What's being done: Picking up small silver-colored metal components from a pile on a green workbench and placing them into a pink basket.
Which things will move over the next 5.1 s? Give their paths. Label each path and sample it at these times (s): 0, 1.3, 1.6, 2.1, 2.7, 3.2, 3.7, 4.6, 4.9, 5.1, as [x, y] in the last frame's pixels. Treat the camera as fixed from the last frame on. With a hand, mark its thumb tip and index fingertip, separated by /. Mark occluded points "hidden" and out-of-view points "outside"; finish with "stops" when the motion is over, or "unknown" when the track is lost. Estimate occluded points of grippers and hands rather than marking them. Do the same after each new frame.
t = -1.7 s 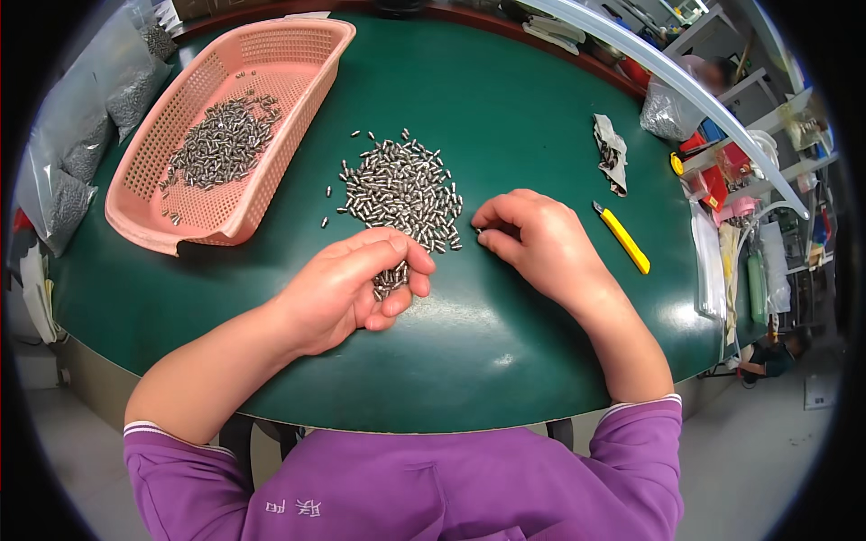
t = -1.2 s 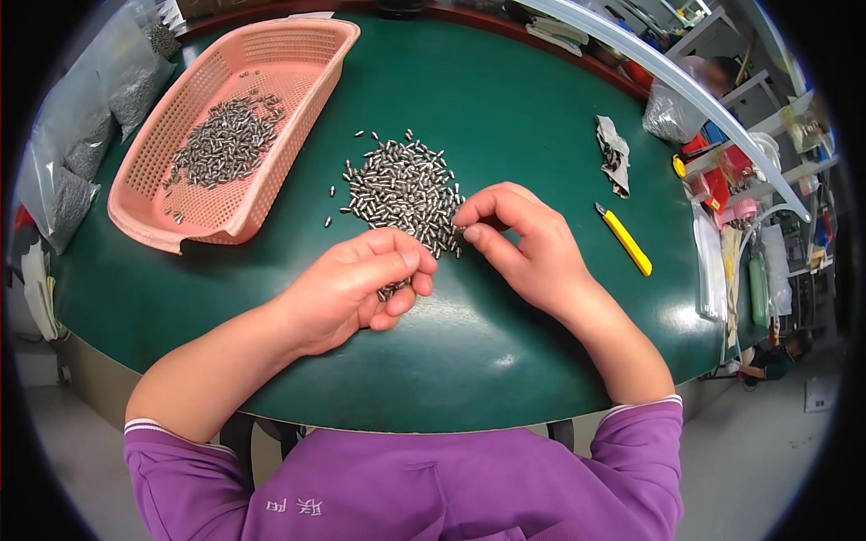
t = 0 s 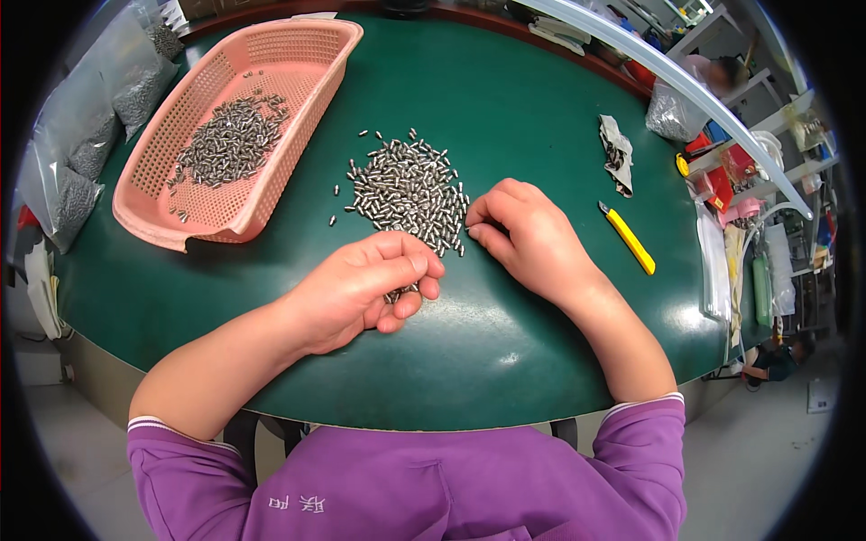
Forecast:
handful of small silver metal components: [399, 292] [396, 282] [402, 271] [403, 287] [402, 268] [401, 283] [403, 269] [403, 289] [402, 266] [404, 270]
small silver metal component: [461, 250] [456, 248] [440, 277] hidden hidden hidden hidden hidden hidden hidden
small silver metal component: hidden hidden hidden [452, 250] [440, 272] hidden hidden hidden hidden hidden
small silver metal component: hidden hidden hidden hidden hidden [456, 238] [443, 266] hidden hidden hidden
small silver metal component: hidden hidden hidden hidden hidden hidden hidden [463, 234] [448, 260] [438, 276]
left hand: [421, 255]/[435, 269] [425, 257]/[432, 274] [439, 280]/[435, 280] [419, 256]/[435, 274] [436, 270]/[437, 272] [416, 248]/[436, 270] [437, 275]/[436, 275] [419, 249]/[433, 272] [438, 275]/[438, 267] [440, 276]/[441, 271]
right hand: [483, 227]/[482, 216] [475, 250]/[475, 237] [451, 276]/[444, 267] [472, 254]/[469, 241] [451, 273]/[448, 259] [475, 236]/[471, 225] [454, 266]/[453, 256] [479, 238]/[477, 224] [461, 258]/[457, 253] [449, 272]/[443, 264]

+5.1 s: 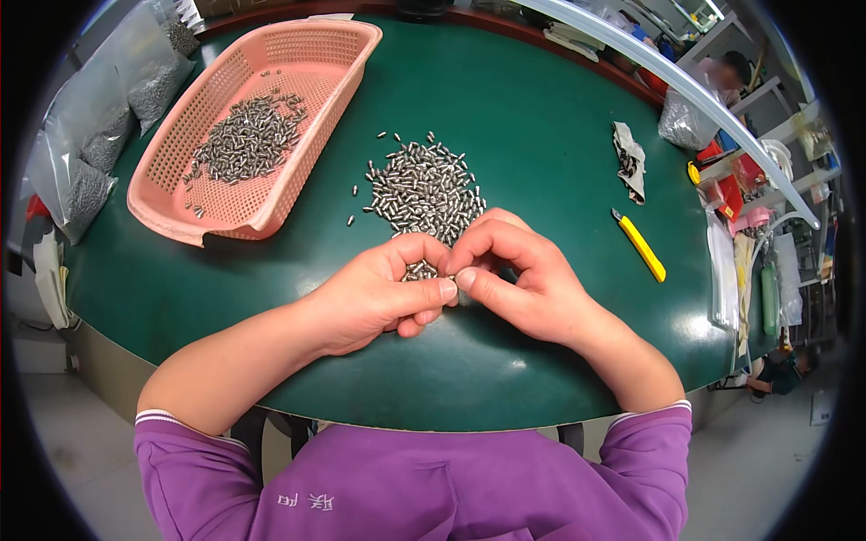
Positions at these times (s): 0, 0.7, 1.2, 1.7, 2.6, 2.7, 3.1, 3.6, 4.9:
handful of small silver metal components: [419, 272] [417, 283] [419, 272] [412, 288] [417, 272] [415, 272] [418, 288] [420, 269] [417, 266]
small silver metal component: hidden [463, 250] [454, 276] [437, 261] hidden hidden hidden hidden hidden
small silver metal component: hidden hidden hidden [463, 248] [455, 276] [452, 274] [441, 266] hidden hidden
small silver metal component: hidden hidden hidden hidden hidden hidden [456, 254] [454, 276] hidden
left hand: [455, 279]/[456, 274] [432, 249]/[449, 269] [454, 278]/[450, 277] [429, 251]/[439, 277] [449, 270]/[453, 280] [448, 267]/[455, 278] [436, 252]/[455, 276] [453, 279]/[455, 270] [451, 276]/[455, 262]
right hand: [464, 275]/[458, 267] [481, 252]/[475, 239] [461, 279]/[459, 268] [480, 247]/[475, 234] [462, 280]/[456, 266] [473, 260]/[465, 245] [472, 260]/[471, 247] [462, 274]/[462, 266] [469, 261]/[471, 256]

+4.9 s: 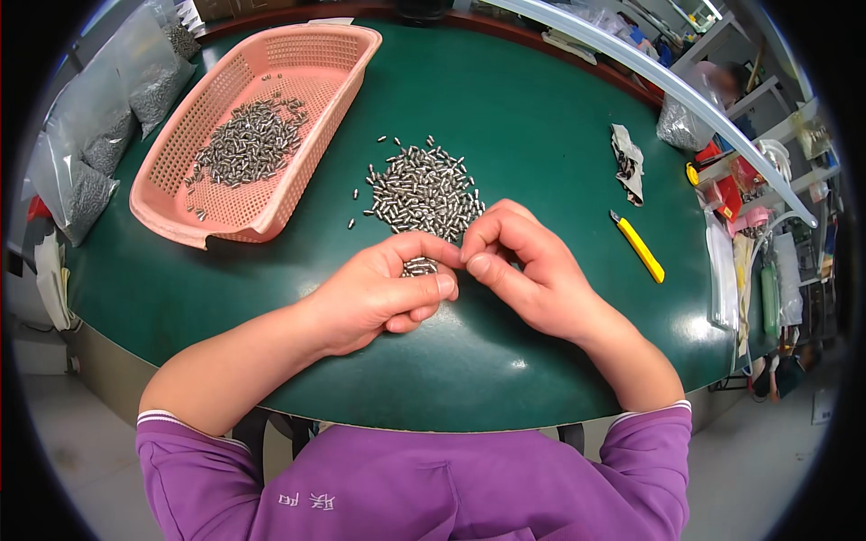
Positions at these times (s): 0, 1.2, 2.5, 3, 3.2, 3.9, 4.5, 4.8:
handful of small silver metal components: [419, 268] [413, 261] [420, 271] [408, 271] [405, 271] [412, 285] [414, 280] [418, 266]
small silver metal component: hidden hidden [453, 275] [426, 249] hidden hidden hidden hidden
left hand: [453, 278]/[458, 264] [443, 266]/[446, 263] [454, 279]/[456, 270] [419, 236]/[442, 256] [416, 231]/[435, 252] [446, 265]/[451, 271] [431, 245]/[450, 264] [448, 270]/[452, 263]
right hand: [471, 263]/[473, 258] [470, 263]/[469, 250] [465, 280]/[461, 269] [473, 259]/[464, 244] [471, 262]/[466, 250] [473, 260]/[467, 249] [465, 263]/[466, 250] [460, 268]/[458, 258]

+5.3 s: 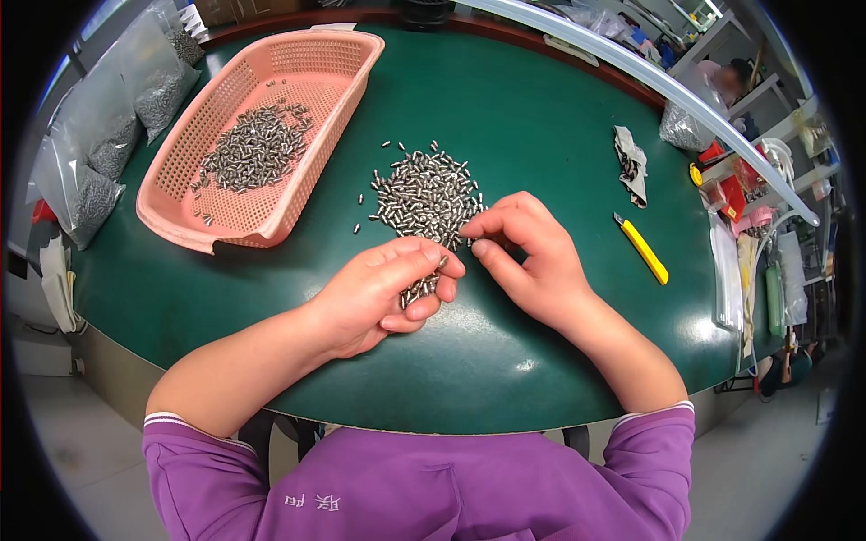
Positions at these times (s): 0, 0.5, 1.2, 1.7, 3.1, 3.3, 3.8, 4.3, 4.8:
handful of small silver metal components: [419, 288] [411, 275] [419, 271] [418, 285] [417, 294] [418, 269] [418, 293] [415, 282] [416, 284]
small silver metal component: hidden hidden hidden hidden [471, 249] [461, 262] [445, 266] hidden hidden
left hand: [435, 247]/[454, 272] [416, 231]/[442, 257] [449, 273]/[453, 272] [430, 249]/[453, 271] [439, 260]/[450, 274] [451, 274]/[452, 272] [440, 258]/[451, 275] [423, 241]/[447, 271] [427, 244]/[447, 270]
right hand: [481, 246]/[475, 234] [474, 267]/[472, 254] [478, 254]/[468, 243] [486, 249]/[483, 237] [484, 252]/[486, 241] [471, 265]/[472, 255] [491, 231]/[490, 220] [491, 241]/[488, 229] [494, 241]/[490, 228]

